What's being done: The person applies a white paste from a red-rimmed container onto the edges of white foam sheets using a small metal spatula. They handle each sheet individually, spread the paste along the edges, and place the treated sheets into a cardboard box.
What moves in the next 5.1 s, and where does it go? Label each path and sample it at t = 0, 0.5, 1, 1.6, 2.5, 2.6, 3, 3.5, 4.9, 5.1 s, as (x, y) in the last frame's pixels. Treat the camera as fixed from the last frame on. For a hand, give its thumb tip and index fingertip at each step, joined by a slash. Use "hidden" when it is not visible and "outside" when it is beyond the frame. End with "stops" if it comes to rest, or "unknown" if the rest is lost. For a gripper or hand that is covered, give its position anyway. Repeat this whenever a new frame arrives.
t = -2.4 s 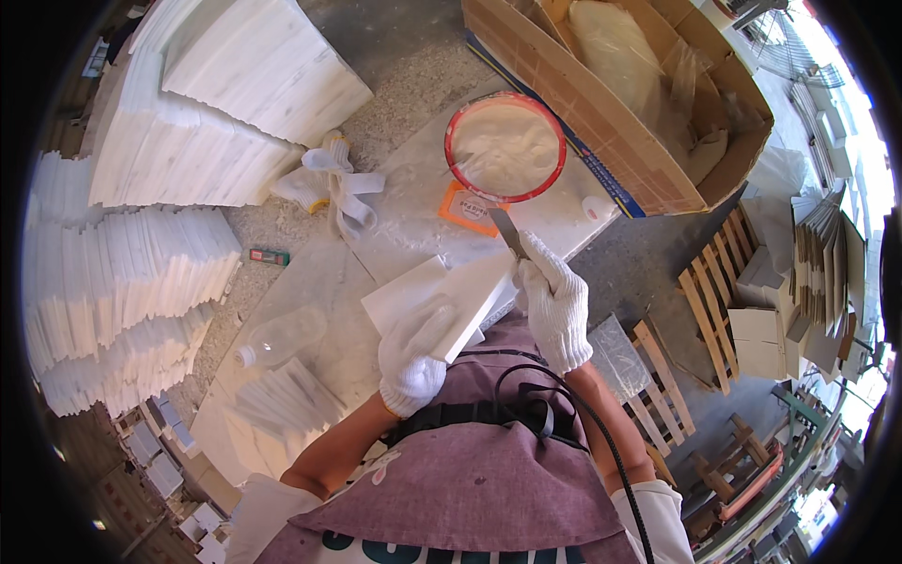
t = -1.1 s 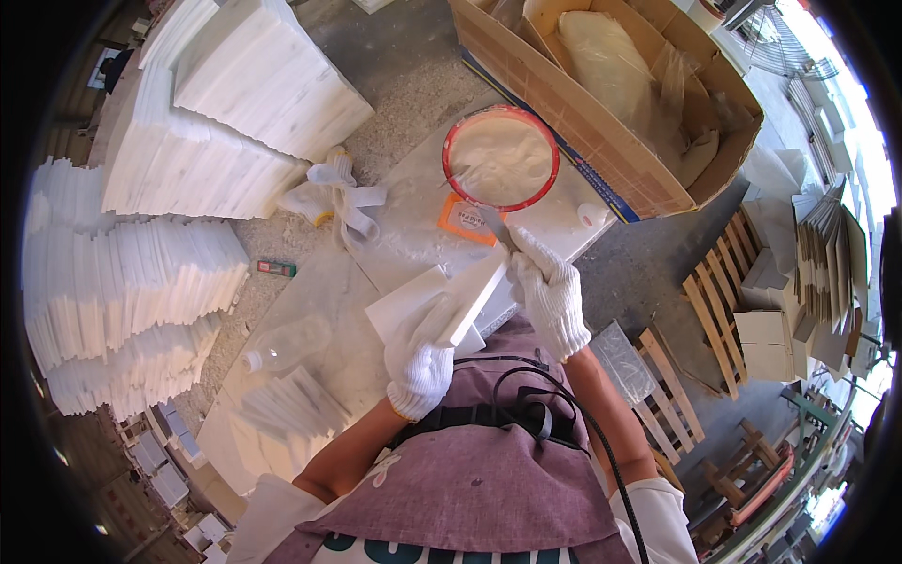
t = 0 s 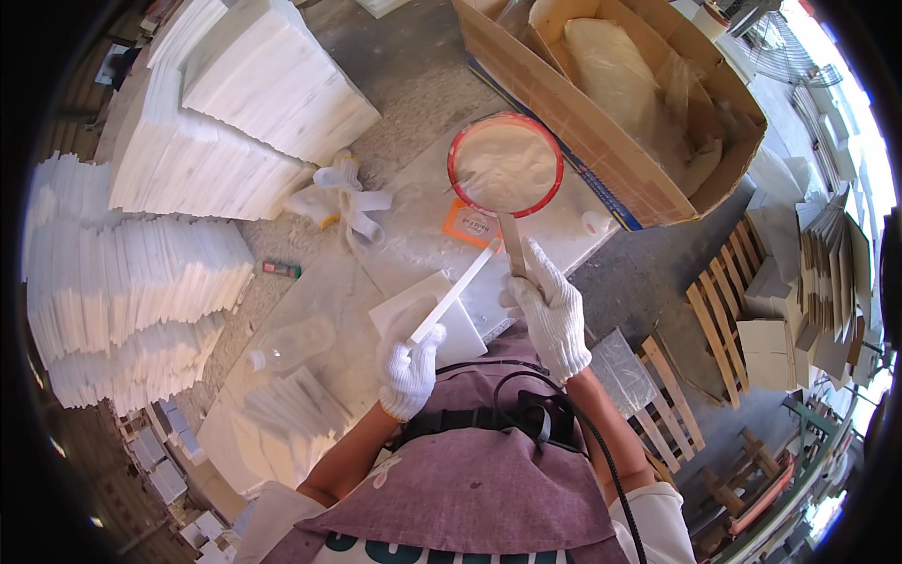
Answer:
white square tile: (451, 296) (445, 301) (401, 284) (456, 299) (494, 317) (500, 314) (491, 315) (484, 307) (471, 291) (470, 288)
small metal spatula: (512, 244) (492, 227) (489, 279) (492, 282) (509, 247) (557, 227) (521, 312) (502, 295) (507, 196) (504, 198)
left hand: (435, 336)/(426, 311) (425, 343)/(418, 317) (381, 314)/(373, 297) (401, 310)/(424, 296) (484, 305)/(480, 288) (480, 307)/(476, 293) (472, 297)/(471, 288) (464, 287)/(449, 283) (426, 271)/(425, 280) (425, 269)/(423, 278)
right hand: (518, 283)/(523, 242) (506, 261)/(516, 217) (512, 308)/(516, 264) (513, 299)/(511, 290) (545, 271)/(541, 265) (572, 264)/(569, 253) (544, 325)/(537, 315) (533, 314)/(530, 302) (529, 208)/(531, 198) (524, 204)/(524, 194)

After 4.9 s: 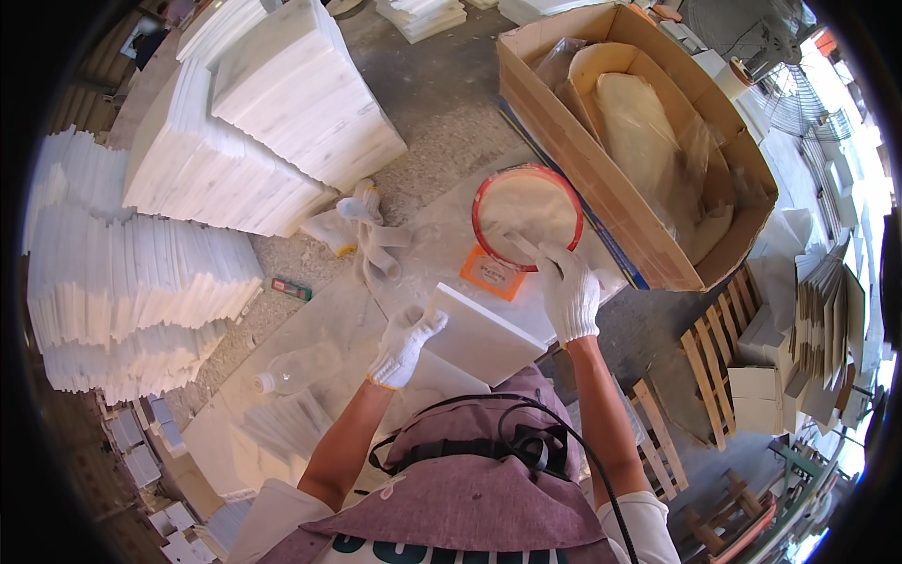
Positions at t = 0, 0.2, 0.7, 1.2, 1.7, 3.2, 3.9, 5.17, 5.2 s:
white square tile: (481, 336) (480, 332) (497, 299) (515, 287) (520, 287) (528, 297) (527, 324) (513, 350) (513, 350)
small metal spatula: (524, 247) (520, 248) (548, 246) (540, 248) (545, 247) (564, 253) (513, 256) (501, 258) (504, 254)
left hand: (439, 313)/(437, 321) (438, 311)/(435, 319) (462, 275)/(458, 282) (485, 260)/(487, 264) (493, 261)/(496, 260) (495, 263)/(503, 263) (501, 285)/(511, 279) (497, 309)/(509, 293) (497, 309)/(509, 294)
right hand: (545, 261)/(547, 250) (540, 257)/(540, 246) (578, 269)/(572, 251) (571, 275)/(571, 254) (573, 273)/(575, 254) (603, 278)/(597, 256) (559, 267)/(551, 255) (544, 271)/(539, 254) (547, 267)/(543, 250)

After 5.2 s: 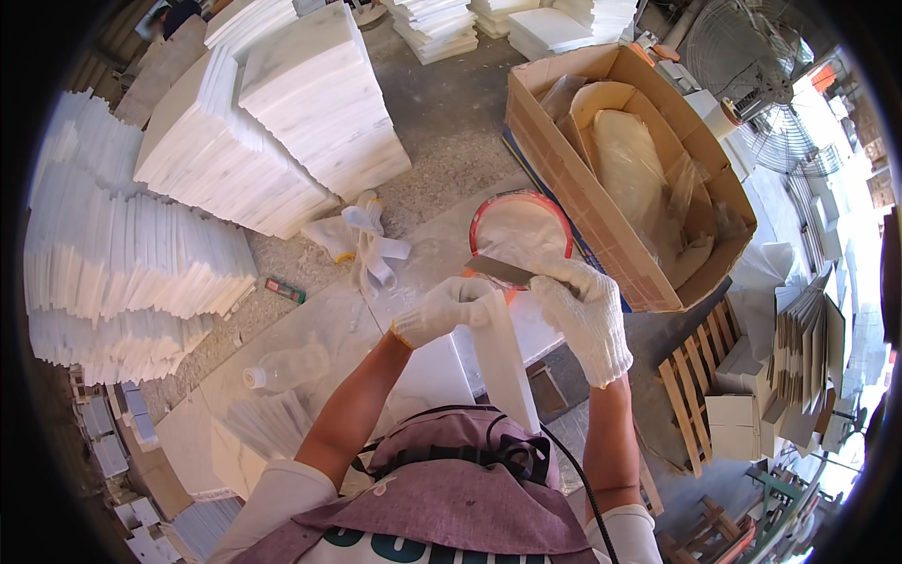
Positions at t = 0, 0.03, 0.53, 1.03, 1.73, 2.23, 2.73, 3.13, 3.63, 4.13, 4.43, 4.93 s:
white square tile: (503, 361) (503, 361) (500, 365) (481, 373) (480, 372) (486, 377) stops
small metal spatula: (502, 271) (504, 268) (525, 266) (526, 274) stops
small white glue bottle: hidden hidden hidden (590, 303) (582, 339) (521, 369) (508, 367) (500, 368) (495, 368) (492, 368) stops
left hand: (490, 321)/(501, 308) (491, 321)/(502, 309) (488, 323)/(493, 317) (470, 330)/(478, 325) (469, 333)/(472, 331) (474, 342)/(477, 339) (475, 343)/(477, 343) (473, 347)/(475, 343) (476, 339)/(475, 344) (476, 340)/(475, 345) (474, 348)/(475, 343) (474, 347)/(474, 344)
right hand: (539, 286)/(534, 271) (542, 284)/(538, 268) (538, 280)/(539, 266) (581, 335)/(601, 330) (575, 346)/(589, 325) (532, 389)/(540, 349) (522, 383)/(528, 346) (516, 380)/(523, 349) stops

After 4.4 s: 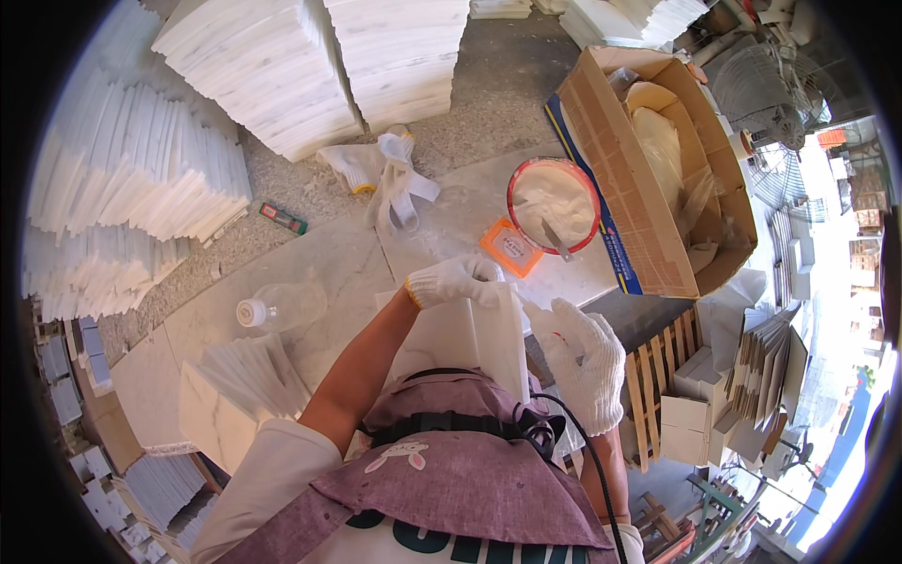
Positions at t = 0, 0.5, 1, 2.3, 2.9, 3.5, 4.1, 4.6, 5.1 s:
white square tile: (499, 341) (499, 341) (500, 341) (499, 338) (513, 322) (525, 300) (494, 299) (481, 295) (477, 295)
small white glue bottle: (545, 324) (547, 327) (553, 327) (619, 292) (643, 278) stops
left hand: (494, 306)/(493, 301) (494, 304)/(492, 301) (493, 304)/(491, 303) (495, 297)/(494, 296) (501, 282)/(504, 278) (513, 275)/(503, 274) (474, 264)/(464, 276) (460, 262)/(449, 278) (453, 262)/(443, 277)
right hand: (550, 338)/(560, 307) (550, 344)/(560, 313) (551, 343)/(560, 314) (595, 292)/(606, 284) (595, 311)/(622, 299) (565, 326)/(562, 305) (570, 282)/(584, 260) (555, 258)/(560, 243) (561, 263)/(564, 248)

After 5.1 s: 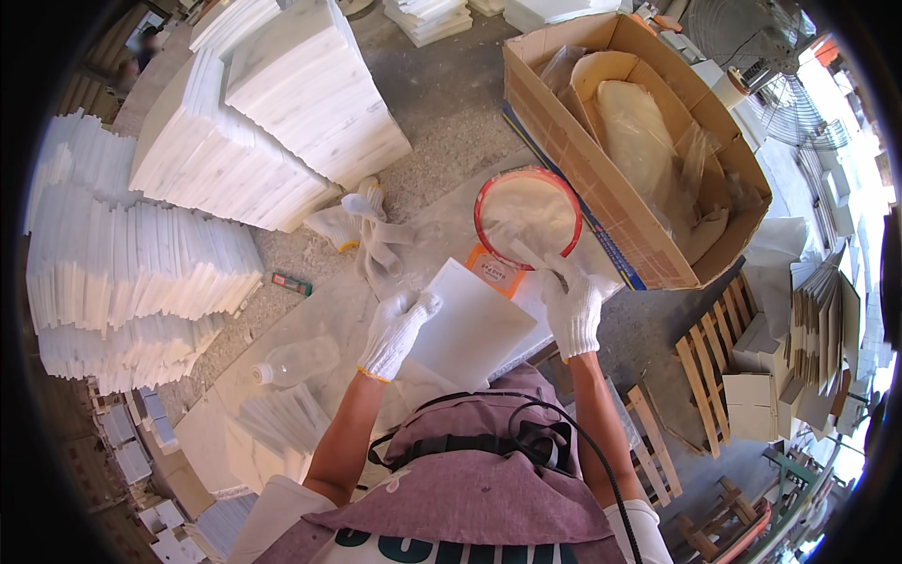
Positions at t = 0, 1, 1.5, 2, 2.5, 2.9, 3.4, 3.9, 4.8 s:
white square tile: (467, 324) (491, 313) (491, 313) (490, 316) (485, 323) (480, 326) (470, 327) (464, 329) (462, 332)
small white glue bottle: (605, 285) (605, 285) (605, 285) (605, 285) (605, 285) (605, 285) (605, 285) (601, 286) (474, 299)
left hand: (435, 298)/(433, 313) (469, 281)/(466, 288) (469, 279)/(462, 292) (468, 282)/(459, 296) (468, 287)/(465, 294) (461, 293)/(455, 304) (447, 295)/(438, 311) (436, 301)/(434, 310) (439, 306)/(439, 310)
right hand: (550, 274)/(553, 258) (547, 281)/(546, 266) (552, 283)/(551, 266) (558, 283)/(557, 266) (546, 283)/(546, 268) (560, 275)/(561, 261) (571, 307)/(582, 289) (595, 292)/(616, 282) (487, 308)/(494, 280)

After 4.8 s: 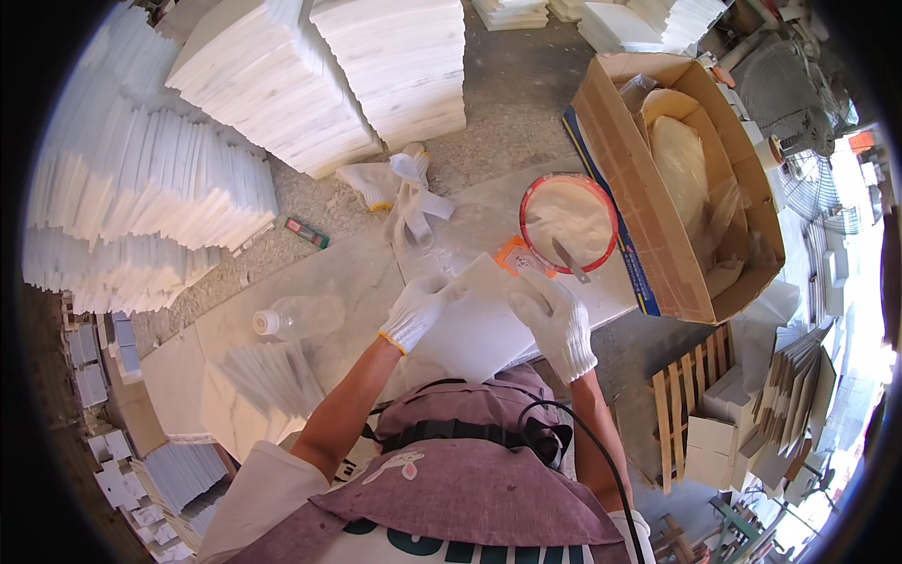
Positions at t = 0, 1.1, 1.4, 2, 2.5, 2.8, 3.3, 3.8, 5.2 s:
white square tile: (476, 319) (479, 318) (479, 319) (479, 319) (489, 320) (490, 324) (493, 324) (500, 321) (506, 262)
small white glue bottle: (526, 289) (526, 285) (526, 286) (545, 297) (617, 317) (616, 295) stops
left hand: (462, 288)/(455, 293) (468, 287)/(454, 298) (468, 287)/(454, 299) (467, 288)/(454, 298) (476, 291)/(451, 308) (477, 293)/(462, 305) (486, 294)/(464, 302) (494, 284)/(482, 284) (464, 275)/(503, 256)
right hand: (517, 300)/(526, 275) (517, 288)/(527, 268) (515, 287)/(527, 267) (548, 308)/(551, 281) (612, 315)/(618, 303) (606, 296)/(625, 286) (616, 321)/(647, 303) (543, 335)/(537, 317) (566, 283)/(581, 262)

